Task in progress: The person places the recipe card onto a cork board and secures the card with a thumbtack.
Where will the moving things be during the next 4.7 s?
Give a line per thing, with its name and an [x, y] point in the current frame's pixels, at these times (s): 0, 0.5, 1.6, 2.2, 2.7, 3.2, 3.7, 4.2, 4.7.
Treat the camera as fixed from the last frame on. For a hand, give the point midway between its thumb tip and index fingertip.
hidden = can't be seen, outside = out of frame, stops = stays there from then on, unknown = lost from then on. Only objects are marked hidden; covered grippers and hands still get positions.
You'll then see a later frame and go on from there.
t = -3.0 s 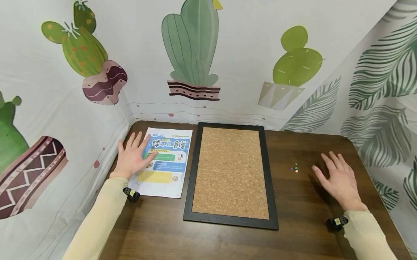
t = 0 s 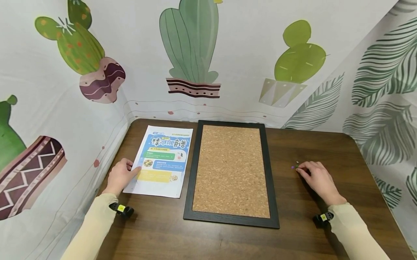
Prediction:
printed recipe card: [162, 160] [162, 160] [160, 156] [164, 152] [173, 151] [185, 153] [201, 157] [214, 155] [221, 157]
cream thumbtack: hidden hidden [298, 169] [298, 168] [297, 166] [295, 161] [288, 159] [285, 158] [280, 157]
left hand: [135, 168] [134, 169] [132, 167] [135, 163] [144, 162] [156, 163] [172, 165] [184, 164] [192, 164]
right hand: [300, 171] [300, 171] [302, 170] [301, 169] [301, 167] [298, 161] [291, 160] [288, 159] [283, 158]

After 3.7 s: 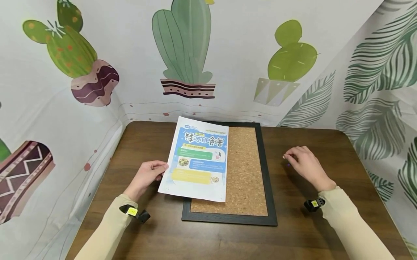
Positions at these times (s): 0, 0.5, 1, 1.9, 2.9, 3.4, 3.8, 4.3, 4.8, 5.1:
printed recipe card: [197, 157] [210, 156] [218, 157] [226, 161] [227, 163] stops
cream thumbtack: [283, 157] [280, 156] [276, 156] [271, 157] [271, 158] [271, 158] [271, 158] [271, 158] [268, 155] [264, 152]
left hand: [169, 166] [181, 165] [189, 165] [199, 169] [200, 170] [201, 170] [201, 170] [200, 170] [206, 172] [207, 174]
right hand: [287, 158] [284, 157] [279, 156] [275, 158] [275, 159] [275, 159] [275, 159] [275, 159] [271, 157] [266, 153]

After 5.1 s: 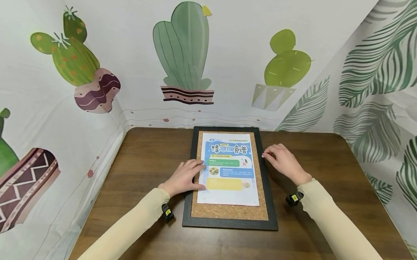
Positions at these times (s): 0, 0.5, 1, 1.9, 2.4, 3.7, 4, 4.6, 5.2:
cream thumbtack: [263, 155] [255, 141] [238, 139] [220, 137] [213, 135] [207, 134] stops
right hand: [265, 156] [254, 146] [238, 141] [221, 138] [214, 137] [210, 135] stops

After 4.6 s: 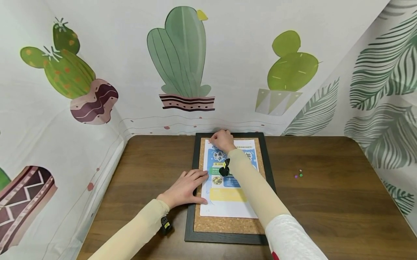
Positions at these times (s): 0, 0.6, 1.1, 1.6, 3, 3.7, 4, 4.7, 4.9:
right hand: [213, 143] [212, 141] [213, 141] [212, 142] [218, 145] [250, 152] [263, 152] [292, 165] [296, 168]

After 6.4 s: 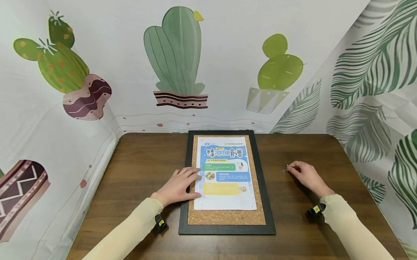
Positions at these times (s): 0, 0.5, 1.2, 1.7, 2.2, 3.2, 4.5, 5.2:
green thumbtack: [287, 168] [282, 163] [273, 152] [262, 145] [253, 142] [242, 139] stops
right hand: [290, 169] [284, 162] [276, 151] [265, 144] [255, 140] [243, 138] stops

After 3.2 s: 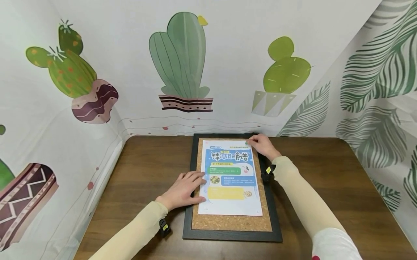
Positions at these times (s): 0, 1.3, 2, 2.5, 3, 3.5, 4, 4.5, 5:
right hand: [248, 141] [248, 142] [248, 142] [247, 143] [248, 143] [247, 142] [248, 142] [248, 143] [259, 144]

